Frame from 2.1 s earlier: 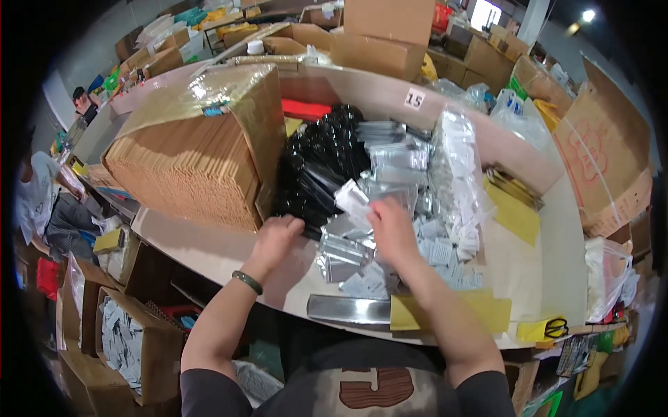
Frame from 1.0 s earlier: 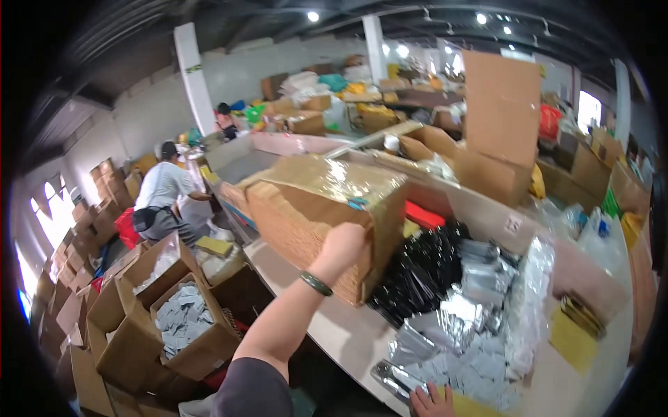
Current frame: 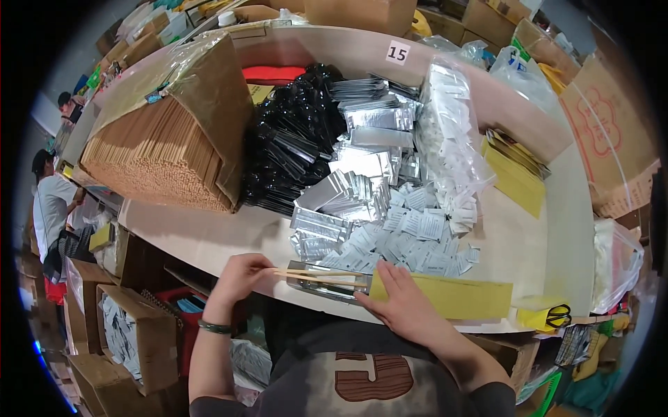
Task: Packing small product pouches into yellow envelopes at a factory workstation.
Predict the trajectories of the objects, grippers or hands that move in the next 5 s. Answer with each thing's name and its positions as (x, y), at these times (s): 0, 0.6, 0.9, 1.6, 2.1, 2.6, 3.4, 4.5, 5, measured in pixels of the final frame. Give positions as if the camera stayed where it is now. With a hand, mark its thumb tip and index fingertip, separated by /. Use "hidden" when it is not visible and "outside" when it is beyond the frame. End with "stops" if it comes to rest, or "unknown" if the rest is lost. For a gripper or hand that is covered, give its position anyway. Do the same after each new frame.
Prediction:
metal loading scoop: (329, 284) (329, 284) (335, 285) (383, 271) (361, 297) (352, 283) (333, 270) (301, 263) (316, 262)
yellow envelope: (444, 297) (443, 294) (466, 283) (516, 270) (444, 291) (441, 281) (440, 292) stops
pair of wooden chopsticks: (316, 276) (350, 271) hidden hidden hidden hidden hidden hidden hidden
left hand: (278, 271)/(275, 269) (352, 297)/(344, 265) (325, 295)/(326, 274) (346, 307)/(337, 274) (311, 314)/(314, 284) (321, 294)/(326, 268) (325, 283)/(310, 248) (348, 272)/(350, 255) (320, 283)/(321, 279)
right hand: (374, 308)/(356, 294) (369, 304)/(366, 280) (366, 301)/(368, 289) (438, 258)/(460, 262) (397, 272)/(425, 266) (361, 257)/(383, 255) (374, 300)/(370, 259) (365, 303)/(357, 274) (371, 301)/(364, 273)

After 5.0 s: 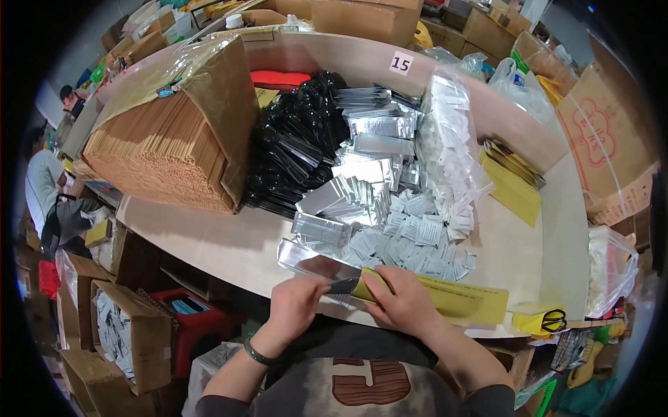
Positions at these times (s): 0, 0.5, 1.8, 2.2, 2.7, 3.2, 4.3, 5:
metal loading scoop: (318, 266) (333, 281) (375, 268) (373, 291) (356, 302) (331, 295) stops
yellow envelope: (438, 298) (440, 299) (518, 249) stops
yellow envelope: hidden hidden (461, 303) (462, 302) (438, 301) stops
silver foil pouch: hidden hidden hidden hidden hidden hidden (323, 194) (321, 293)
left hand: (322, 287)/(323, 283) (332, 283)/(333, 274) (344, 297)/(335, 288) (333, 313)/(338, 278) (339, 316)/(348, 280) (322, 302)/(322, 276) (272, 218)/(282, 200) (290, 286)/(290, 283)
right hand: (371, 306)/(366, 278) (376, 311)/(367, 289) (395, 308)/(415, 309) (396, 296)/(404, 297) (456, 232)/(454, 221) (431, 244)/(432, 236) (345, 214)/(340, 207) (349, 301)/(345, 285)

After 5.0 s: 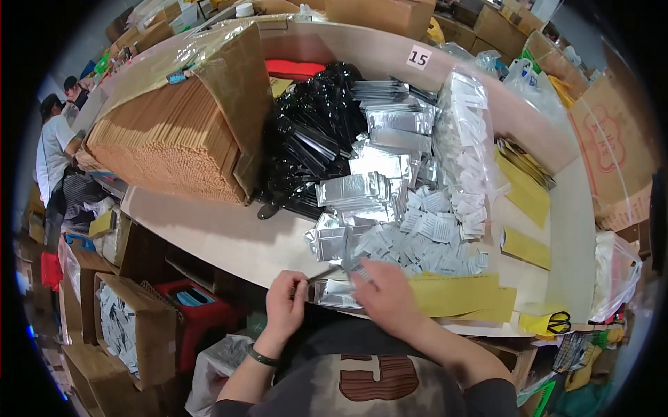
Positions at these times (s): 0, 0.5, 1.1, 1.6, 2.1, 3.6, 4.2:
metal loading scoop: (334, 295) (334, 295) (334, 295) (334, 295) (334, 295) (334, 295) (368, 290)
black plastic spoon: (322, 274) (352, 282) (350, 281) hidden hidden hidden hidden
silver foil pouch: (339, 292) (360, 290) (360, 290) (360, 290) (360, 290) hidden hidden
silver foil pouch with white label: (357, 266) (365, 263) (337, 198) (329, 190) stops
left hand: (302, 281)/(302, 279) (352, 285)/(349, 272) (317, 227)/(314, 209) (183, 138)/(180, 136) (142, 171)/(141, 159) (362, 290)/(359, 267) (358, 300)/(373, 270)
right hand: (363, 298)/(360, 282) (377, 317)/(373, 286) (376, 313)/(373, 291) (379, 313)/(366, 298) (370, 313)/(358, 297) (380, 313)/(384, 286) (381, 311)/(375, 301)

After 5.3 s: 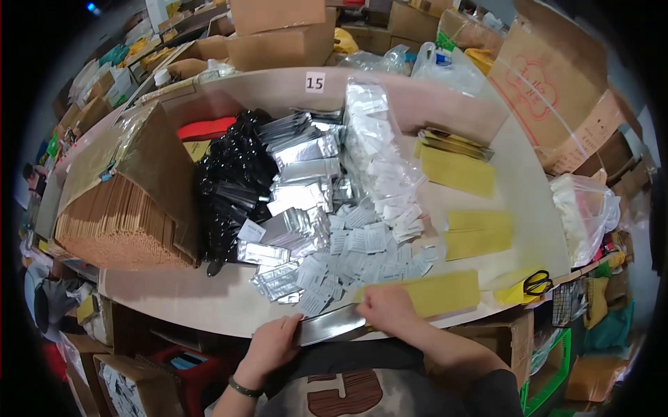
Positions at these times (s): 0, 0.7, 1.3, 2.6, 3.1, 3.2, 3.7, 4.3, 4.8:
metal loading scoop: (332, 325) (295, 323) stops
yellow envelope: (428, 295) (395, 304) stops
black plastic spoon: hidden hidden hidden hidden hidden hidden (219, 274) (278, 299) hidden
silver foil pouch: hidden hidden hidden hidden hidden hidden (277, 274) (290, 323) (305, 312)
left hand: (297, 344)/(300, 318) (265, 320)/(256, 303) (263, 306)/(257, 294) (242, 269)/(235, 256) (252, 270)/(240, 257) (251, 269)/(239, 257) (217, 282)/(216, 278) (255, 314)/(257, 314) (233, 284)/(222, 278)
right hand: (360, 306)/(368, 307) (376, 248)/(372, 239) (334, 252)/(334, 253) (287, 266)/(283, 256) (311, 218)/(313, 218) (318, 212)/(319, 210) (287, 275)/(283, 271) (307, 326)/(297, 316) (330, 330)/(318, 319)

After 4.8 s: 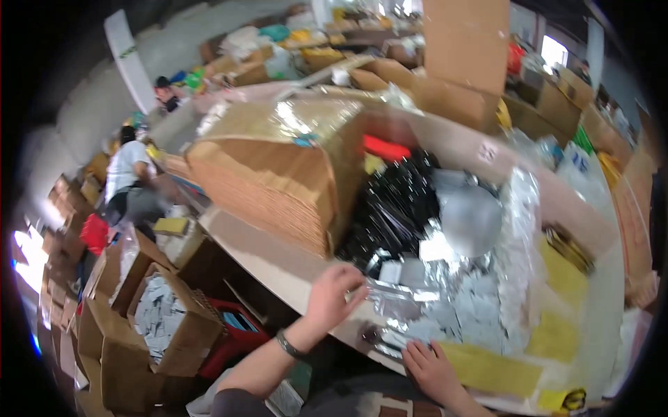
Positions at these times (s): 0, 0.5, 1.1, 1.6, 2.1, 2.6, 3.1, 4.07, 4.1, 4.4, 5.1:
metal loading scoop: (387, 342) (387, 342) (387, 342) (387, 342) (414, 335) (445, 364) (363, 340) (419, 346) (418, 346) (372, 335) hidden
yellow envelope: (475, 369) (475, 369) (475, 369) (475, 369) (508, 355) (556, 338) stops
yellow envelope: hidden hidden hidden hidden hidden (502, 373) (480, 375) (491, 372) (491, 372) (477, 365) (482, 366)
pair of wooden chopsticks: hidden hidden (377, 339) (408, 336) hidden hidden hidden hidden hidden hidden hidden
left hand: (365, 291)/(360, 282) (315, 182)/(314, 182) (332, 325)/(337, 322) (404, 346)/(401, 330) (380, 346)/(384, 330) (412, 387)/(416, 372) (395, 368)/(416, 342) (381, 360)/(398, 331) (381, 360)/(399, 330) (393, 365)/(415, 338) (390, 371)/(412, 336)
right hand: (409, 367)/(407, 354) (428, 377)/(424, 361) (427, 375)/(419, 360) (418, 372)/(427, 352) (461, 357)/(466, 347) (442, 369)/(458, 361) (412, 358)/(416, 359) (436, 352)/(441, 354) (437, 353)/(442, 354) (414, 351)/(416, 350) (509, 334)/(507, 323)

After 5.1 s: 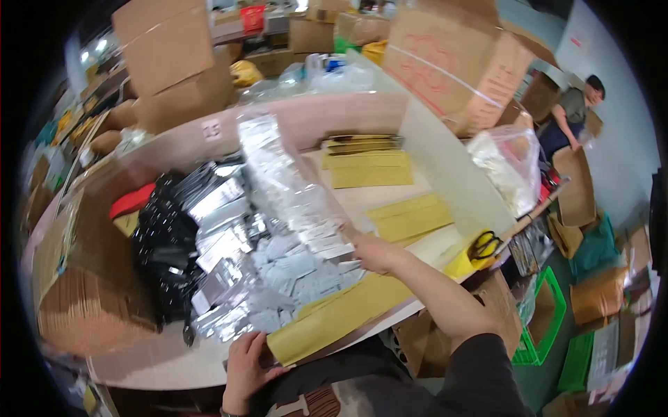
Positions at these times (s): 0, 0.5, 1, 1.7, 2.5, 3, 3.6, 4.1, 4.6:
black plastic spoon: hidden hidden hidden hidden hidden (186, 318) (230, 355) hidden hidden
silver foil pouch: hidden hidden hidden hidden hidden (252, 289) (251, 368) (242, 362) hidden
small white sachet: hidden hidden (258, 303) (264, 345) (268, 327) hidden hidden hidden hidden
left hand: (284, 374)/(264, 337) (254, 326)/(251, 316) (240, 345)/(232, 341) (257, 358)/(258, 352) (212, 287)/(207, 274) (195, 323)/(184, 315) (217, 366)/(218, 365) (85, 327)/(90, 320) (75, 282)/(75, 276)
right hand: (348, 256)/(340, 248) (248, 324)/(251, 314) (262, 318)/(274, 315) (266, 361)/(263, 351) (255, 289)/(250, 286) (262, 297)/(250, 279) (272, 369)/(259, 360) (284, 370)/(262, 361) (284, 377)/(259, 353)

